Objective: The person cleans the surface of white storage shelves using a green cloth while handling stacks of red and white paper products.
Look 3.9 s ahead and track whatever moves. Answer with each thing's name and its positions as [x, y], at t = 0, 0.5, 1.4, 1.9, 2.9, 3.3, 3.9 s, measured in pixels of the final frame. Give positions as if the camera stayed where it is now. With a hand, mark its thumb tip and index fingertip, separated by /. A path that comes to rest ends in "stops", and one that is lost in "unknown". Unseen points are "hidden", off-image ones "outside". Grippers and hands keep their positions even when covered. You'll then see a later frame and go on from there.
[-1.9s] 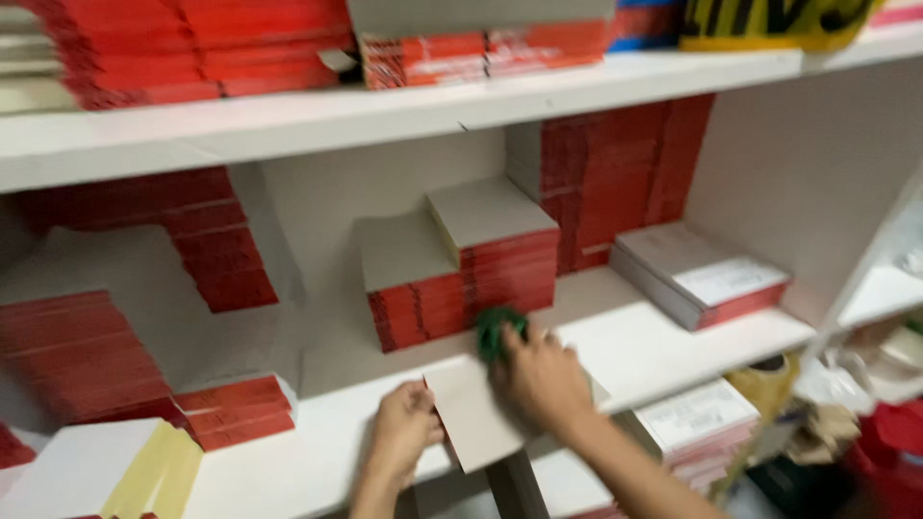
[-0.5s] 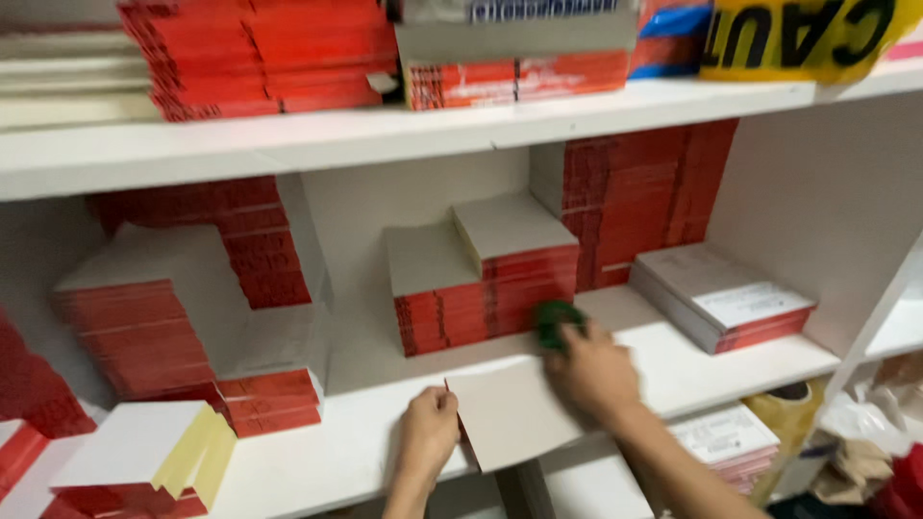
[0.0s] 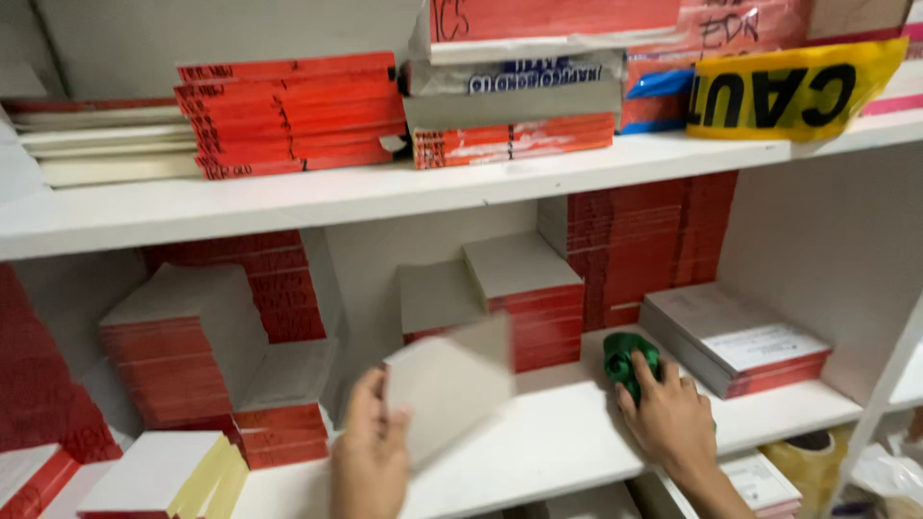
green cloth: [629, 362] [630, 363] [628, 369] [592, 509] outside [630, 454] [550, 394]
red-spined paper pad: [448, 385] [434, 298] [435, 297] [445, 292] stops
red-spined paper pad: outside outside outside outside outside [558, 449] [519, 453]
left hand: [403, 410]/[385, 370] [441, 350]/[448, 327] [471, 347]/[463, 321] outside outside [500, 419]/[502, 410] [511, 518]/[470, 405]
right hand: [620, 392]/[638, 353] [618, 393]/[638, 355] [619, 396]/[638, 360] outside/[612, 505] outside [628, 494]/[650, 439] [532, 432]/[553, 382]

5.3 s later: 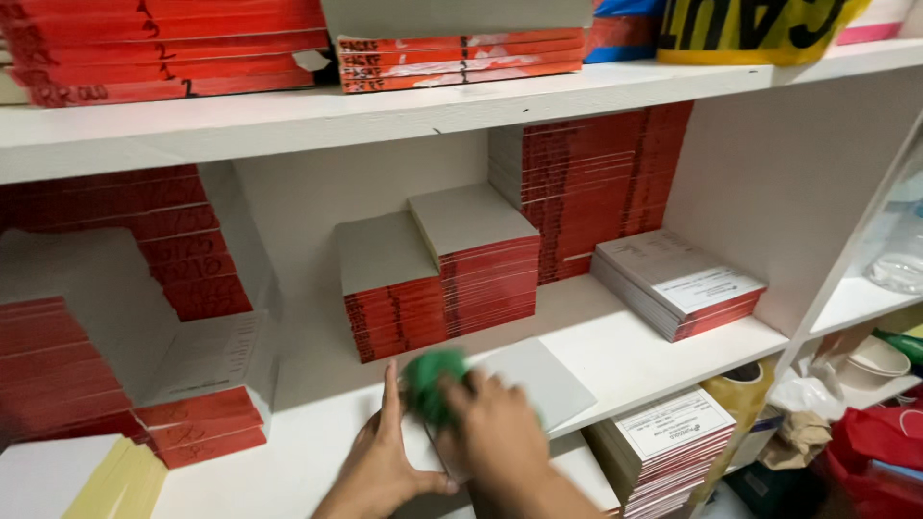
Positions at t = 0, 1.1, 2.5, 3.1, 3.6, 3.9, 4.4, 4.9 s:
green cloth: [436, 385] [535, 327] [561, 326] [564, 306] [420, 389] [522, 324] [524, 324] [481, 340]
red-spined paper pad: [519, 392] [486, 412] [501, 406] [493, 411] [516, 398] [477, 422] stops
left hand: [460, 489]/[385, 360] [473, 493]/[413, 370] [447, 463]/[463, 437] [418, 393]/[421, 421] [418, 422]/[430, 421] [416, 412]/[436, 416] stops
right hand: [451, 430]/[444, 382] [530, 362]/[542, 324] [556, 349]/[573, 315] [560, 340]/[577, 302] [434, 432]/[429, 378] [509, 352]/[525, 324] [517, 353]/[530, 323] [475, 371]/[488, 347]

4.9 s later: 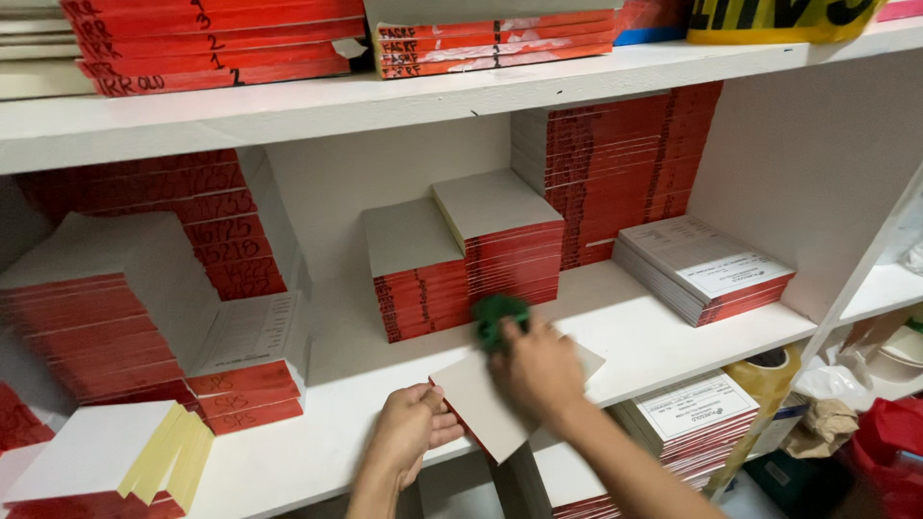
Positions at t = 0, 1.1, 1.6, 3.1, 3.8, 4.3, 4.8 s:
green cloth: [500, 321] [609, 306] [610, 309] [611, 318] outside outside outside
red-spined paper pad: [498, 399] [492, 368] [403, 239] [411, 234] stops
red-spined paper pad: [457, 492] [457, 492] [457, 492] [457, 492] [451, 489] [445, 511] outside
left hand: [440, 390]/[456, 395] [451, 386]/[431, 335] [419, 270]/[435, 257] [458, 330]/[473, 305] outside outside [462, 501]/[459, 466]
right hand: [494, 351]/[507, 329] [606, 326]/[617, 296] [605, 334]/[619, 301] [605, 345]/[620, 306] outside outside outside

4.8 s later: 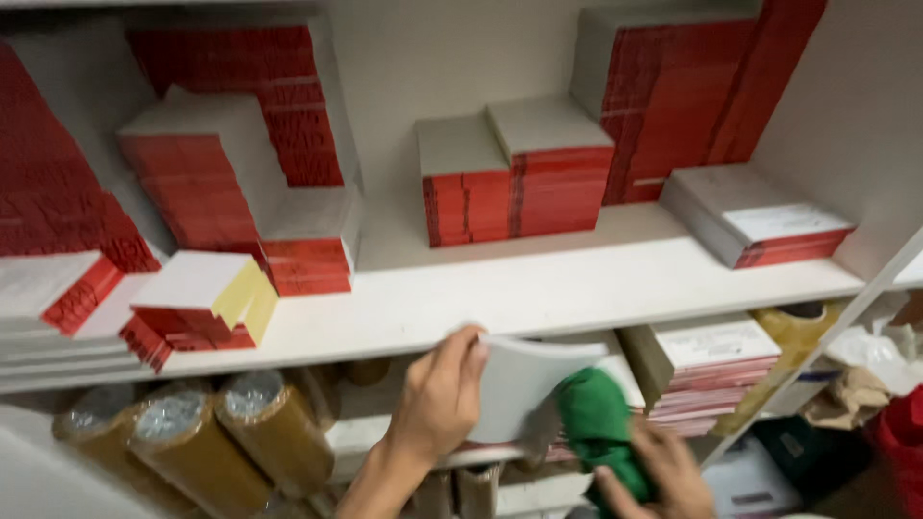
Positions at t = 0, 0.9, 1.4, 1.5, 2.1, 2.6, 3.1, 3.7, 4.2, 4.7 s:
green cloth: [598, 425] [583, 247] [513, 263] [563, 244] [535, 244] [488, 268] [509, 287] [546, 278] [591, 246] [527, 240]
red-spined paper pad: [525, 386] [527, 297] [522, 293] [518, 296] [524, 296] [566, 282] [565, 284] [521, 295] stops
left hand: [478, 354]/[479, 331] [506, 346]/[468, 264] [490, 358]/[448, 256] [492, 359]/[446, 254] [500, 355]/[450, 255] [502, 358]/[453, 256] [498, 353]/[456, 260] [501, 359]/[452, 259] [500, 354]/[453, 256] [498, 365]/[458, 259]
right hand: [602, 476]/[631, 420] [570, 276]/[588, 242] [510, 299]/[523, 263] [552, 279]/[568, 251] [526, 274]/[542, 247] [486, 305]/[494, 264] [496, 349]/[511, 285] [544, 318]/[550, 276] [594, 276]/[595, 242] [523, 270]/[532, 239]

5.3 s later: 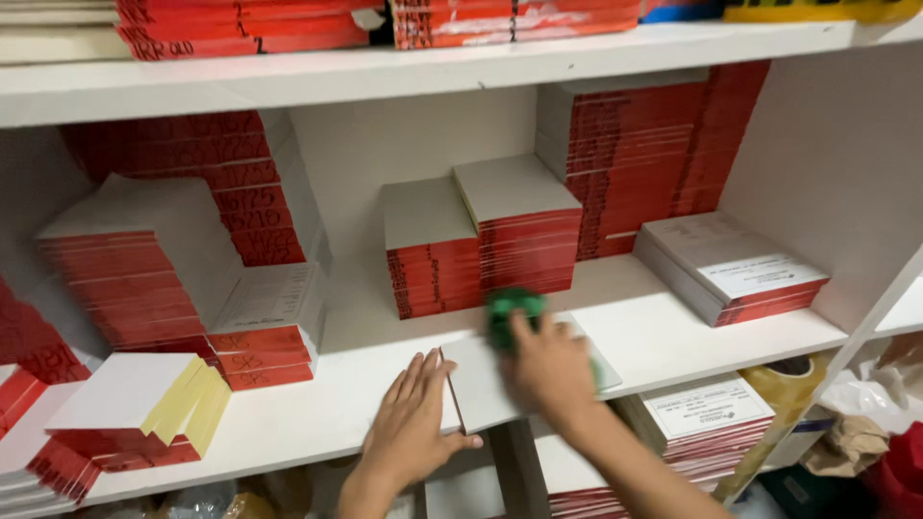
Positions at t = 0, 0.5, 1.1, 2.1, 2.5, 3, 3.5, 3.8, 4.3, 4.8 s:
green cloth: [515, 319] [696, 284] [529, 313] [544, 303] [465, 343] [494, 356] [580, 319] [473, 338] [545, 325] [631, 307]
red-spined paper pad: [505, 378] [533, 331] [501, 384] [508, 385] [552, 356] [561, 360] [519, 391] [564, 362] [529, 386] [548, 370]
left hand: [478, 444]/[450, 364] [469, 331]/[450, 362] [442, 363]/[447, 354] [448, 365]/[451, 358] [442, 370]/[455, 355] [448, 364]/[462, 363] [450, 365]/[461, 364] [447, 371]/[454, 373] [486, 375]/[466, 361] [500, 380]/[485, 344]
right hand: [506, 357]/[520, 313] [678, 308]/[724, 271] [516, 341]/[532, 297] [536, 330]/[550, 310] [464, 379]/[472, 330] [489, 400]/[495, 346] [578, 345]/[580, 307] [462, 371]/[476, 326] [528, 362]/[549, 313] [621, 317]/[640, 288]

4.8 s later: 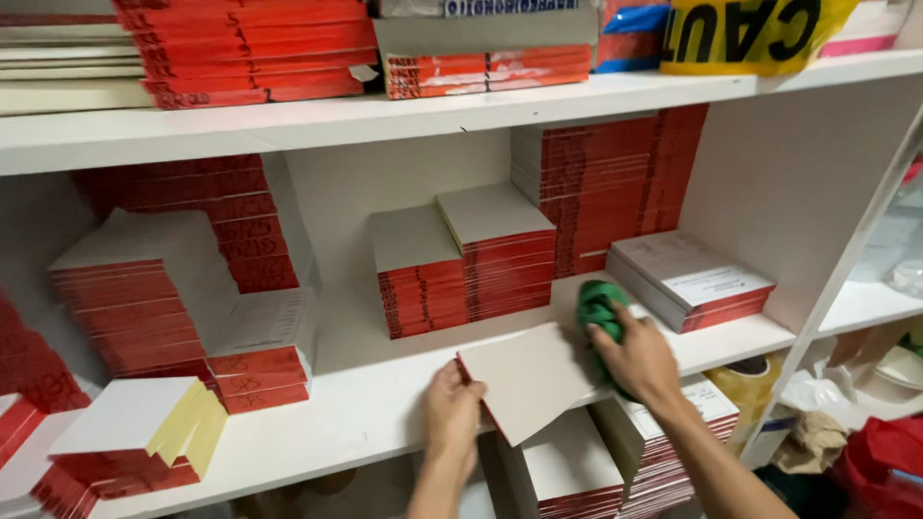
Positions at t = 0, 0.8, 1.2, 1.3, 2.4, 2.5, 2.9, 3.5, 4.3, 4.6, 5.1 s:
green cloth: [601, 317] [628, 318] [625, 319] [622, 318] [619, 325] [595, 378] outside outside [573, 347] [527, 329] [461, 353]
red-spined paper pad: [529, 381] [400, 205] [421, 243] [418, 238] [414, 231] stops
red-spined paper pad: hidden [447, 454] [447, 454] [447, 454] [447, 454] [447, 454] [441, 480] [427, 494] [518, 393] [501, 380] [524, 344]
left hand: [484, 389]/[470, 357] [364, 263]/[380, 234] [434, 289]/[433, 267] [437, 277]/[432, 260] [482, 353]/[471, 339] [487, 460]/[488, 454] outside outside [469, 364]/[470, 343] [466, 359]/[452, 338] [479, 435]/[432, 331]
right hand: [592, 327]/[609, 300] [618, 331]/[645, 304] [615, 341]/[637, 308] [612, 341]/[633, 308] [606, 357]/[629, 317] [585, 414]/[612, 369] outside/[493, 518] outside [573, 383]/[583, 331] [530, 360]/[530, 319] [459, 397]/[456, 345]

